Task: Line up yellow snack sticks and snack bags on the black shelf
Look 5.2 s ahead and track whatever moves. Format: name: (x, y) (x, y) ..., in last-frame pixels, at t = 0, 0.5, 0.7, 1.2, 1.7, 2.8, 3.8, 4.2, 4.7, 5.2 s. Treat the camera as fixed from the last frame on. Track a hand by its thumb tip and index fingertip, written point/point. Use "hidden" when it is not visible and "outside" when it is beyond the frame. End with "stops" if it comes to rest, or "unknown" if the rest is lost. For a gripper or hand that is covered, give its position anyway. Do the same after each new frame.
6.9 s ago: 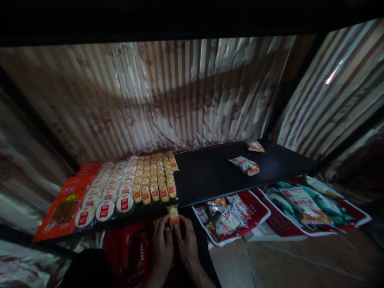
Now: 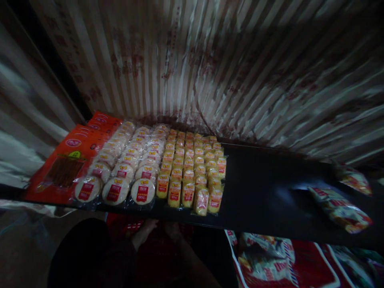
yellow snack stick packet: hidden hidden hidden (153, 237) (158, 250) (156, 247) (150, 247) (150, 245) stops
right hand: (160, 212)/(158, 209) (159, 219)/(156, 217) (156, 227)/(156, 222) (158, 242)/(158, 229) (159, 262)/(157, 244) (159, 252)/(158, 237) (158, 264)/(156, 244) (158, 261)/(157, 244) stops

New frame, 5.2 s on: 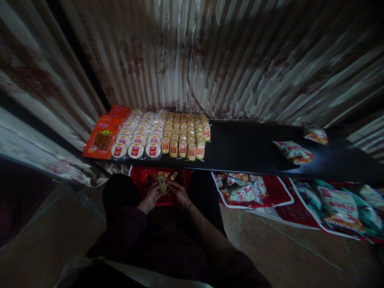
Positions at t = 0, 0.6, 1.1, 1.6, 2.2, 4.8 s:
yellow snack stick packet: (162, 185) (167, 184) (188, 176) (206, 169) (221, 163) (210, 140)
left hand: (161, 184)/(160, 181) (166, 185)/(164, 181) (192, 177)/(184, 174) (208, 175)/(203, 170) (216, 171)/(220, 163) (225, 149)/(223, 139)
right hand: (168, 188)/(167, 183) (174, 187)/(171, 182) (199, 182)/(194, 173) (214, 179)/(208, 172) (224, 168)/(217, 163) (214, 146)/(212, 142)

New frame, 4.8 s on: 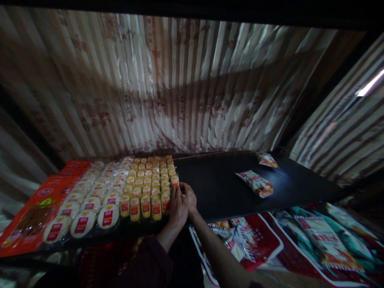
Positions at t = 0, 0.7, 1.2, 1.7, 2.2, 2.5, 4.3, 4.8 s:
left hand: (191, 193)/(187, 180) (183, 203)/(182, 192) (179, 196)/(176, 186) (180, 194)/(175, 185) (181, 196)/(180, 190) (177, 222)/(184, 217) unknown
right hand: (180, 191)/(178, 186) (184, 183)/(183, 178) (178, 171)/(173, 170) (180, 166)/(176, 165) (185, 168)/(180, 166) (195, 195)/(190, 190) unknown

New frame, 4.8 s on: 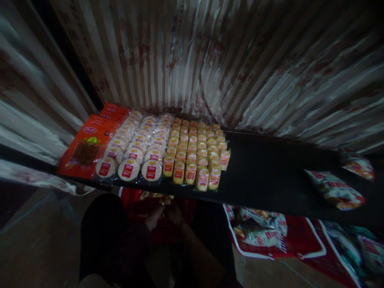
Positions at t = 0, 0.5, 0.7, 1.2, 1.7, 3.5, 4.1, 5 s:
yellow snack stick packet: (164, 210) (165, 208) (169, 212) (182, 220) (188, 223) (190, 221) (204, 218) (208, 229)
left hand: (168, 205)/(166, 206) (169, 210)/(168, 209) (172, 212)/(171, 210) (186, 223)/(186, 216) (188, 221)/(187, 214) unknown

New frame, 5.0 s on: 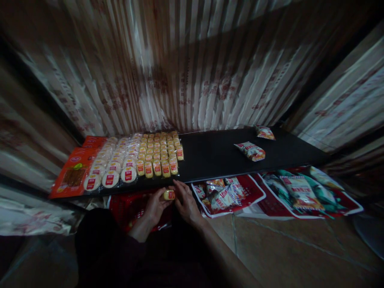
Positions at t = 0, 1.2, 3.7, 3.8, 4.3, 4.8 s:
yellow snack stick packet: (169, 195) (186, 185) (182, 159) stops
left hand: (165, 188)/(166, 189) (182, 190)/(180, 187) unknown
right hand: (177, 198)/(173, 181) (186, 190)/(189, 184) (185, 163)/(184, 156) (185, 163)/(184, 156) (186, 158)/(185, 153) (185, 157)/(183, 153)

